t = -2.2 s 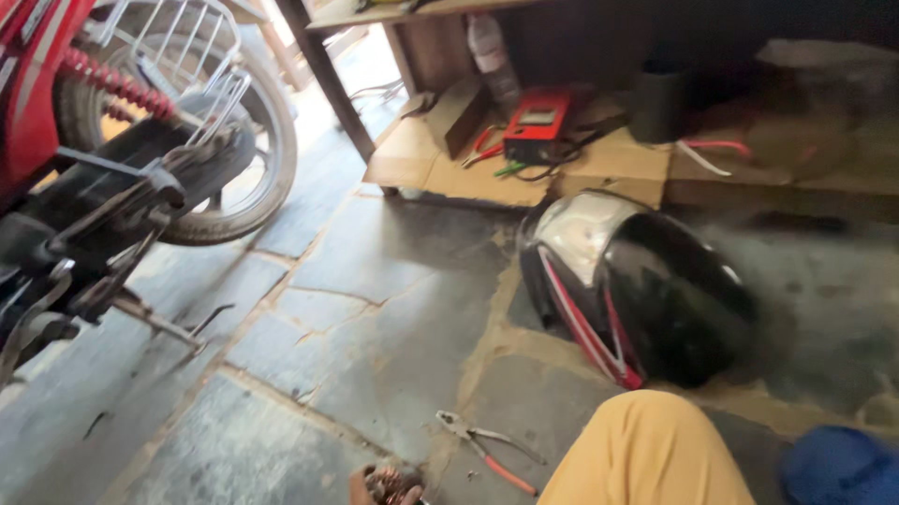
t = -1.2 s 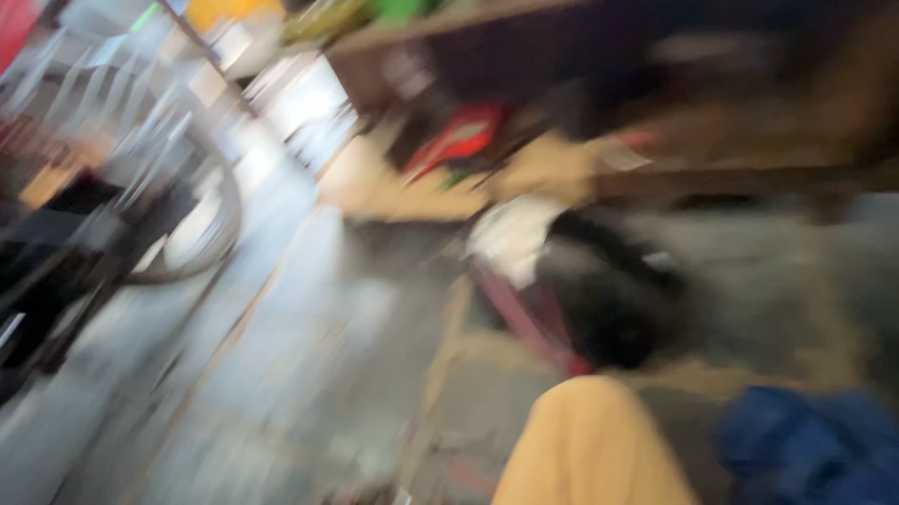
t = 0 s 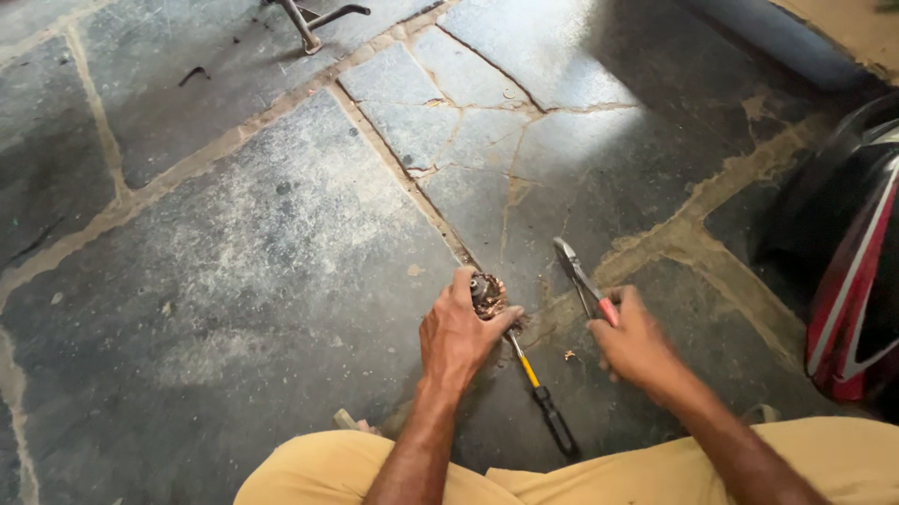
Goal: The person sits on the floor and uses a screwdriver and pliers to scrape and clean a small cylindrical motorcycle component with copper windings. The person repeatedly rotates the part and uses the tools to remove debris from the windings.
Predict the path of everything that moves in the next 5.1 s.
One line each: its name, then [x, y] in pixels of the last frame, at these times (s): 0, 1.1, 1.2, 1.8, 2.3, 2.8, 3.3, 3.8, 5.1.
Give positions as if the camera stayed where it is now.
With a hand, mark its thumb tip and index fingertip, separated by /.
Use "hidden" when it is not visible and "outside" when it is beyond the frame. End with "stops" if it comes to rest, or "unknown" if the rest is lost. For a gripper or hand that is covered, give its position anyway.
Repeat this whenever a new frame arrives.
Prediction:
copper-wound motor armature: [486, 295] [488, 290] [489, 291] [488, 301] [495, 297] [490, 291] [502, 293] [504, 296] [496, 295]
pliers with one red handle: [584, 281] [543, 306] [542, 309] [535, 304] [552, 317] [529, 345] [526, 338] [518, 348] [544, 322]
left hand: [520, 311]/[475, 278] [513, 308]/[478, 275] [509, 300]/[476, 272] [508, 306]/[482, 279] [520, 306]/[488, 283] [512, 307]/[474, 268] [502, 302]/[491, 270] [513, 305]/[497, 278] [522, 309]/[481, 277]
right hand: [594, 323]/[609, 311] [594, 336]/[590, 295] [586, 343]/[601, 313] [564, 329]/[543, 274] [603, 349]/[589, 300] [549, 397]/[514, 394] [557, 372]/[521, 388] [529, 381]/[516, 401] [564, 376]/[565, 329]

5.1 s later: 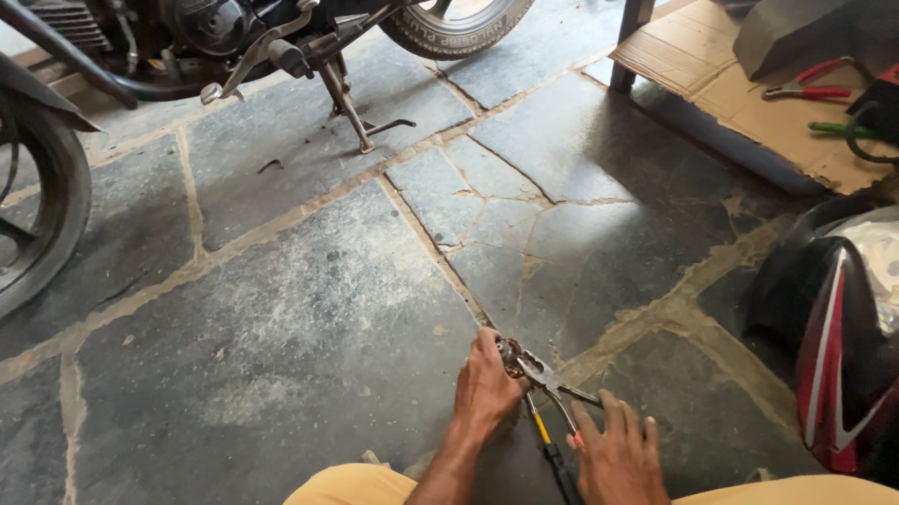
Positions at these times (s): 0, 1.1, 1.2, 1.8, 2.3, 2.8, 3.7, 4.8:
pliers with one red handle: [555, 387] [550, 380] [549, 381] [560, 381] [582, 379] [623, 338] [555, 383] [564, 421]
left hand: [534, 371]/[496, 339] [539, 370]/[520, 334] [541, 370]/[519, 335] [541, 379]/[522, 335] [537, 375]/[512, 333] [535, 384]/[516, 338] [537, 375]/[515, 333] [527, 381]/[505, 342]
right hand: [575, 442]/[575, 395] [623, 416]/[603, 381] [614, 415]/[611, 382] [624, 413]/[609, 372] [638, 429]/[627, 371] [639, 429]/[640, 415] [588, 427]/[578, 384] [608, 431]/[580, 392]

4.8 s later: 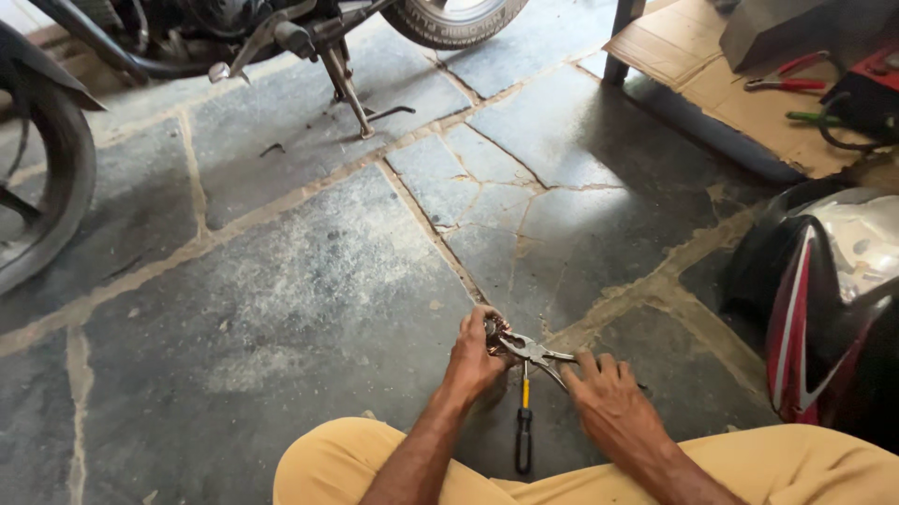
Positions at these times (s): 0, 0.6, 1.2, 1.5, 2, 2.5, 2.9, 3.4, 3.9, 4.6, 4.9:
copper-wound motor armature: [494, 332] [477, 322] [494, 325] [488, 322] [488, 324] [483, 321] [481, 319] [487, 322] [496, 328] [501, 330] [504, 332]
pliers with one red handle: [545, 358] [643, 322] [571, 290] [518, 277] [507, 286] [512, 287] [539, 297] [548, 296] stops
yellow and black screwdriver: [525, 405] [525, 405] [525, 405] [525, 405] [525, 405] [525, 405] [525, 405] [527, 408] [566, 353] [547, 354] [552, 364]
left hand: [517, 354]/[497, 317] [501, 354]/[476, 311] [499, 336]/[484, 305] [505, 339]/[481, 299] [493, 339]/[484, 305] [506, 341]/[485, 305] [501, 344]/[476, 303] [511, 346]/[489, 308] [519, 355]/[497, 309] [518, 349]/[507, 312] [520, 354]/[512, 313]
right hand: [592, 399]/[567, 363] [611, 344]/[616, 352] [583, 365]/[580, 355] [555, 384]/[561, 372] [559, 393]/[559, 366] [546, 394]/[554, 388] [581, 385]/[591, 380] [518, 476]/[520, 433] [572, 389]/[575, 355] [570, 397]/[557, 360] [559, 388]/[561, 369]

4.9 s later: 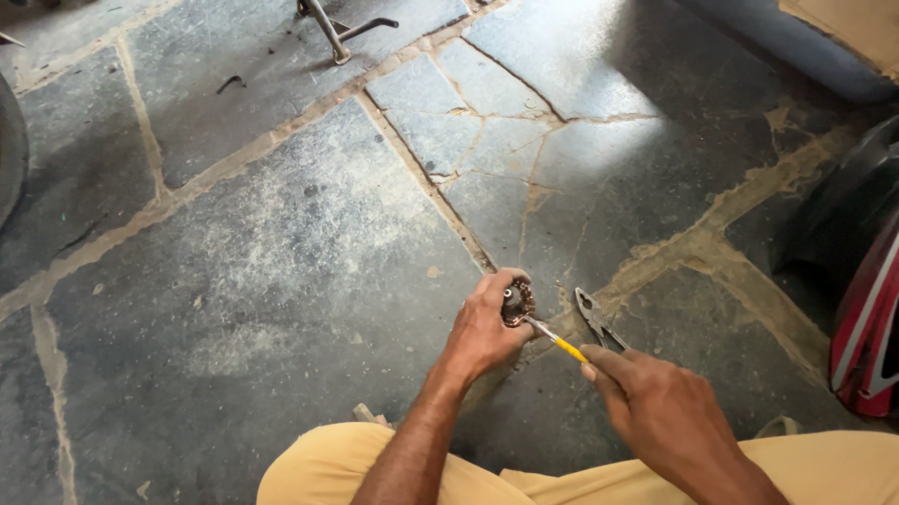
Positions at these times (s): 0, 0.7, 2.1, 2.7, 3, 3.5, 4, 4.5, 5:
copper-wound motor armature: [515, 302] [530, 309] [535, 311] [513, 292] [521, 295] [513, 293] [513, 294] [523, 299] [511, 292]
yellow and black screwdriver: [579, 356] [582, 359] [583, 370] [552, 359] [572, 357] [544, 359] [566, 359] [577, 358] [551, 351]
left hand: [534, 326]/[524, 278] [538, 336]/[545, 289] [533, 338]/[542, 286] [536, 310]/[509, 270] [538, 315]/[515, 273] [538, 311]/[510, 273] [537, 312]/[508, 270] [543, 318]/[518, 274] [538, 307]/[506, 270]
right hand: [584, 374]/[584, 347] [585, 368]/[590, 357] [576, 390]/[591, 366] [554, 370]/[556, 381] [569, 372]/[584, 370] [551, 369]/[553, 388] [563, 378]/[571, 363] [573, 377]/[580, 353] [560, 354]/[545, 375]

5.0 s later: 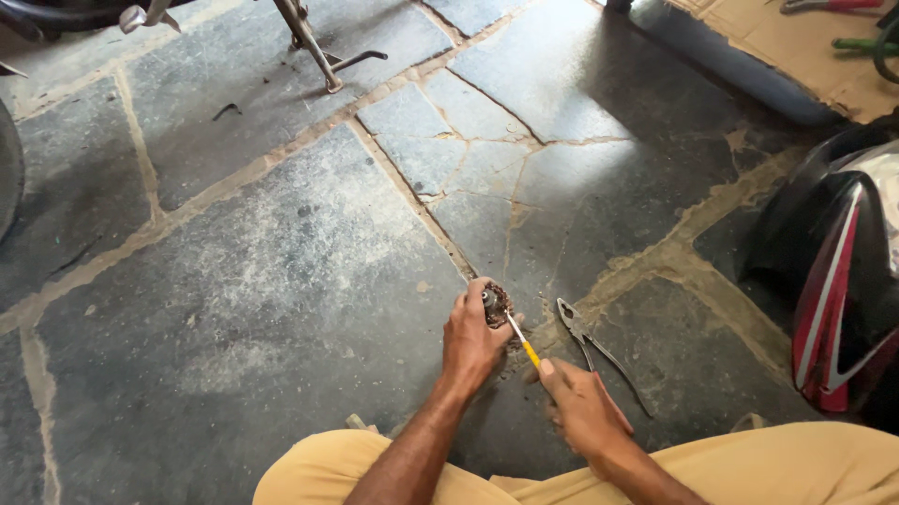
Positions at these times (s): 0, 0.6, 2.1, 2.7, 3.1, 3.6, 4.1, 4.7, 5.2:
copper-wound motor armature: [496, 304] [500, 310] [506, 313] [511, 316] [517, 319] [494, 303] [515, 310] [493, 285] [489, 281]
pliers with one red handle: [587, 346] [587, 346] [587, 346] [587, 346] [587, 346] [587, 346] [575, 345] [549, 318] [517, 336]
yellow and black screwdriver: [535, 359] [542, 355] [537, 352] [535, 366] [554, 357] [573, 381] [539, 403] stops
left hand: [522, 318]/[491, 283] [523, 324]/[495, 285] [513, 331]/[504, 290] [526, 327]/[515, 295] [524, 335]/[522, 299] [519, 329]/[499, 288] [531, 341]/[510, 282] [523, 290]/[480, 263] [514, 296]/[481, 268]
right hand: [543, 361]/[531, 383] [546, 368]/[543, 372] [531, 364]/[533, 355] [530, 377]/[529, 388] [552, 367]/[568, 399] [559, 394]/[579, 387] [591, 384]/[610, 354] [581, 350]/[578, 345] [567, 340]/[562, 319]

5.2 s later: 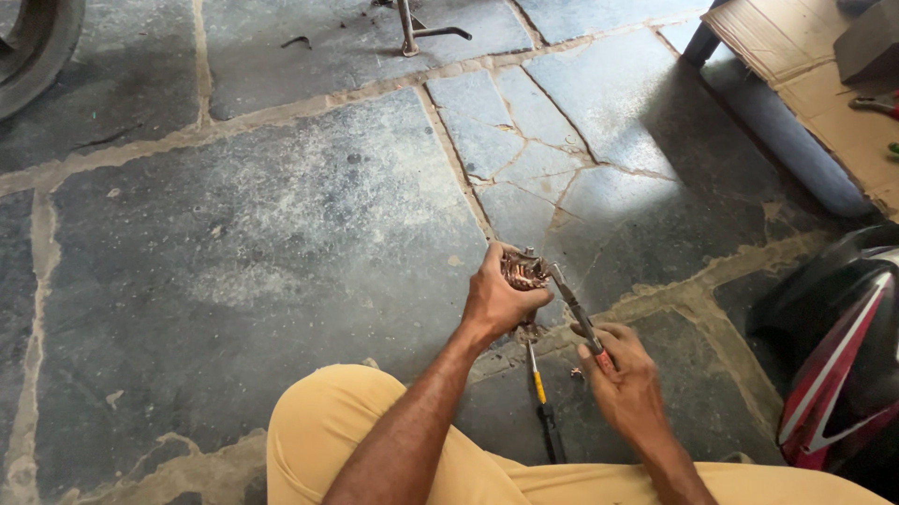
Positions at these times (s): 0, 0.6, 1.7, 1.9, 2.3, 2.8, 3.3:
copper-wound motor armature: [524, 274] [539, 279] [514, 277] [515, 282] [482, 312] [492, 311] [496, 313]
pliers with one red handle: [580, 317] [599, 321] [650, 296] [667, 294] [594, 328] [571, 304] [537, 316]
left hand: [546, 293]/[518, 260] [566, 309]/[541, 262] [546, 317]/[534, 267] [538, 320]/[522, 271] [485, 335]/[472, 299] [499, 336]/[491, 302] [501, 341]/[484, 306]
right hand: [583, 347]/[582, 327] [612, 360]/[632, 331] [632, 361]/[652, 323] [618, 345]/[634, 333] [554, 368]/[553, 387] [546, 381]/[568, 321] [537, 394]/[539, 328]

